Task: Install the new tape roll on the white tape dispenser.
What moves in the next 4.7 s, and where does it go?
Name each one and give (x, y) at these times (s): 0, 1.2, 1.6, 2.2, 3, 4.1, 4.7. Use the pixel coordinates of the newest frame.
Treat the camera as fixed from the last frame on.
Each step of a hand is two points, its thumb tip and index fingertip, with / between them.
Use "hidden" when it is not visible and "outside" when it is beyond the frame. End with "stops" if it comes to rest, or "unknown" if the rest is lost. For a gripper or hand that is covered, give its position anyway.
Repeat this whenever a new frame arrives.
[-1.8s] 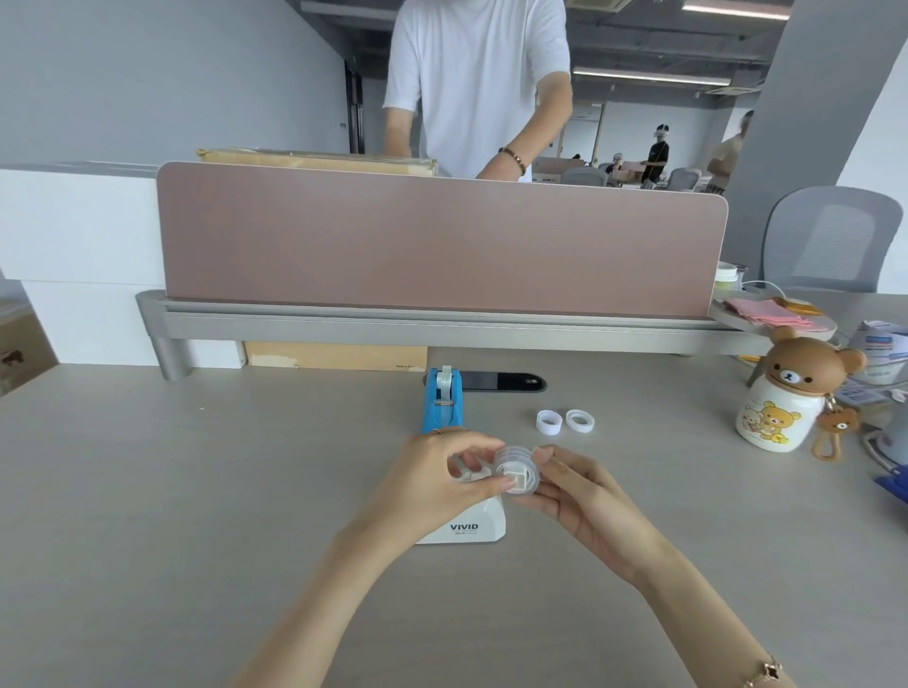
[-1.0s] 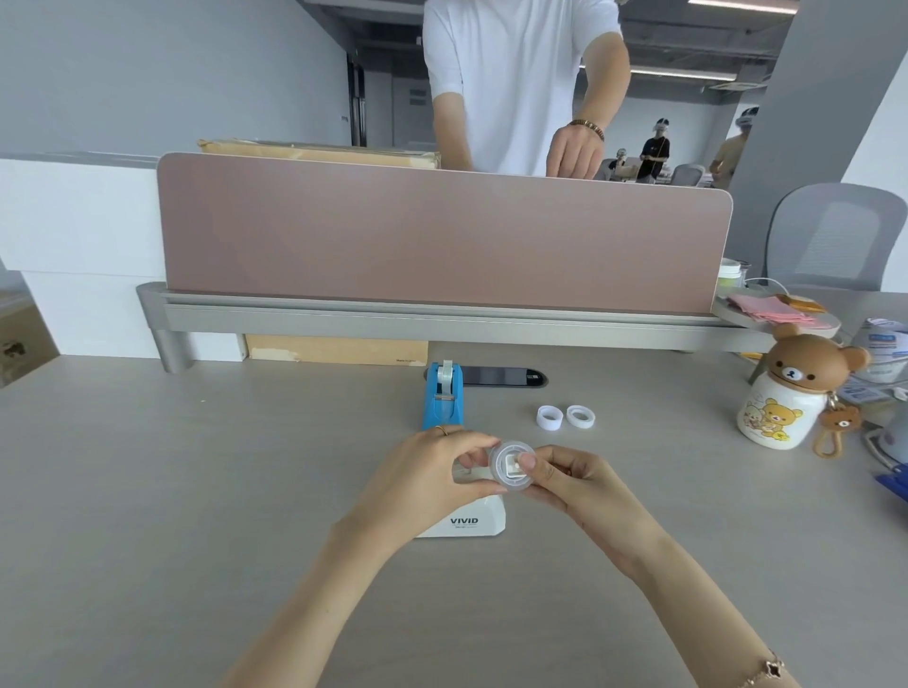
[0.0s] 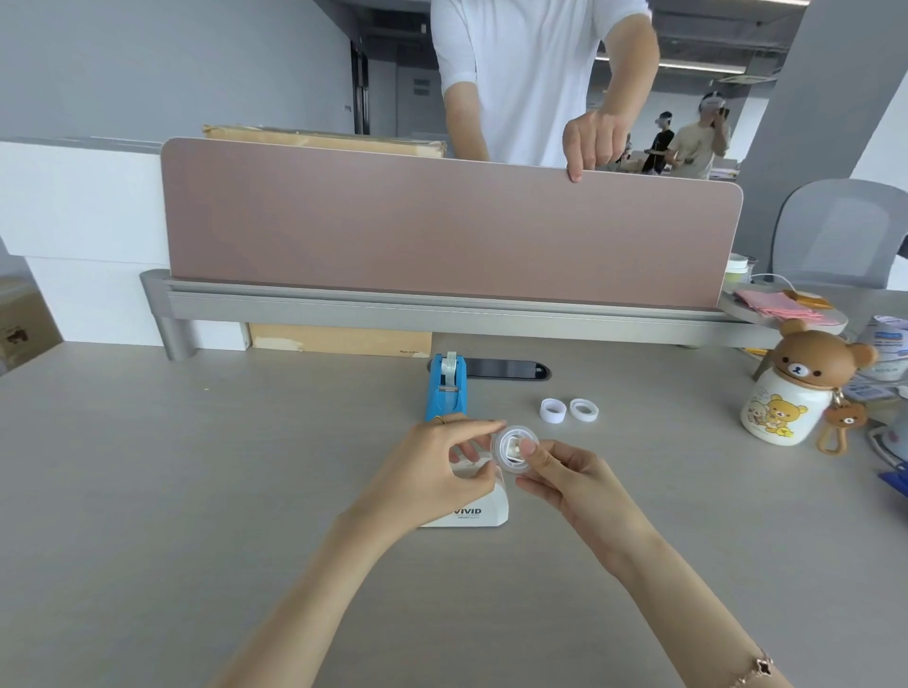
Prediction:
left hand: (490, 465)/(511, 423) (517, 456)/(511, 412) (505, 458)/(502, 427) (489, 448)/(496, 447) (475, 433)/(480, 437) (475, 417)/(480, 437) (449, 409)/(458, 427)
right hand: (527, 443)/(504, 461) (525, 432)/(495, 454) (523, 431)/(493, 452) (523, 434)/(521, 428) (505, 464)/(505, 420) (511, 445)/(512, 434) (513, 442)/(509, 431)

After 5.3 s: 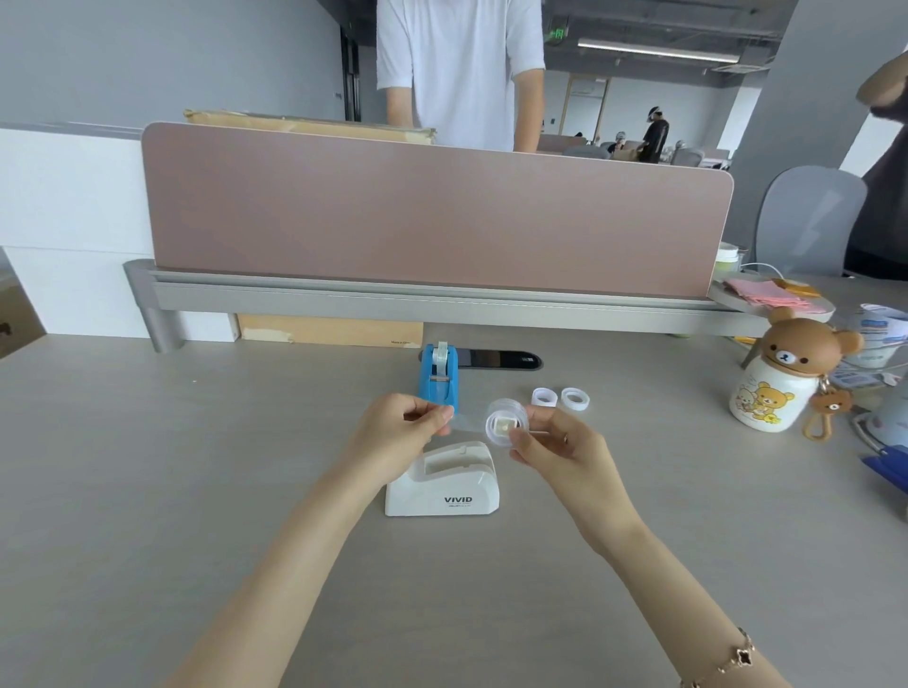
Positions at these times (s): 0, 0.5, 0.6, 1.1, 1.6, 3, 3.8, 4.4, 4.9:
clear tape roll on hub: (505, 423) (501, 441) (495, 440) (468, 448) (467, 455) (465, 450) (471, 446) stops
left hand: (447, 402)/(451, 419) (404, 409)/(405, 428) (399, 412)/(398, 430) (375, 438)/(370, 459) (376, 442)/(371, 458) (387, 468)/(386, 475) (391, 453)/(392, 458) (383, 463)/(384, 468) (400, 487)/(398, 492)
right hand: (511, 428)/(505, 417) (510, 449)/(505, 425) (503, 450)/(499, 421) (479, 452)/(469, 437) (475, 453)/(457, 437) (486, 468)/(465, 428) (490, 464)/(471, 425) stops

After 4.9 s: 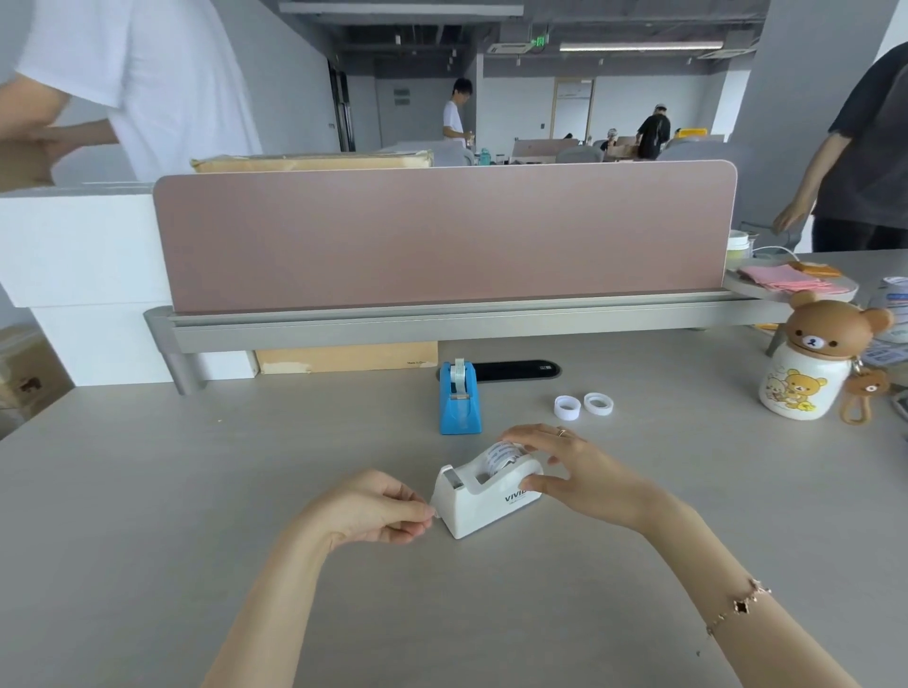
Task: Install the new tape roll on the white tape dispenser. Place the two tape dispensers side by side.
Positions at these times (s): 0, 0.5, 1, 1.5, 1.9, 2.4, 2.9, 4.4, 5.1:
clear tape roll on hub: (502, 461) (498, 458) (501, 454) (496, 455) (492, 451) (491, 450) (446, 442) (407, 400) (415, 378)
white tape dispenser: (487, 494) (487, 492) (488, 490) (488, 489) (487, 486) (487, 484) (446, 473) (409, 422) (417, 397)
left hand: (432, 512)/(430, 517) (448, 531)/(444, 534) (480, 497)/(466, 489) (487, 510)/(483, 468) (486, 520)/(486, 465) (489, 518)/(491, 458) (435, 535)/(451, 456) (419, 456)/(400, 401) (427, 425)/(404, 378)
right hand: (523, 476)/(499, 437) (525, 472)/(502, 431) (506, 496)/(510, 423) (514, 487)/(510, 419) (489, 473)/(511, 422) (499, 494)/(494, 476) (449, 523)/(445, 470) (461, 427)/(478, 384) (456, 425)/(475, 383)

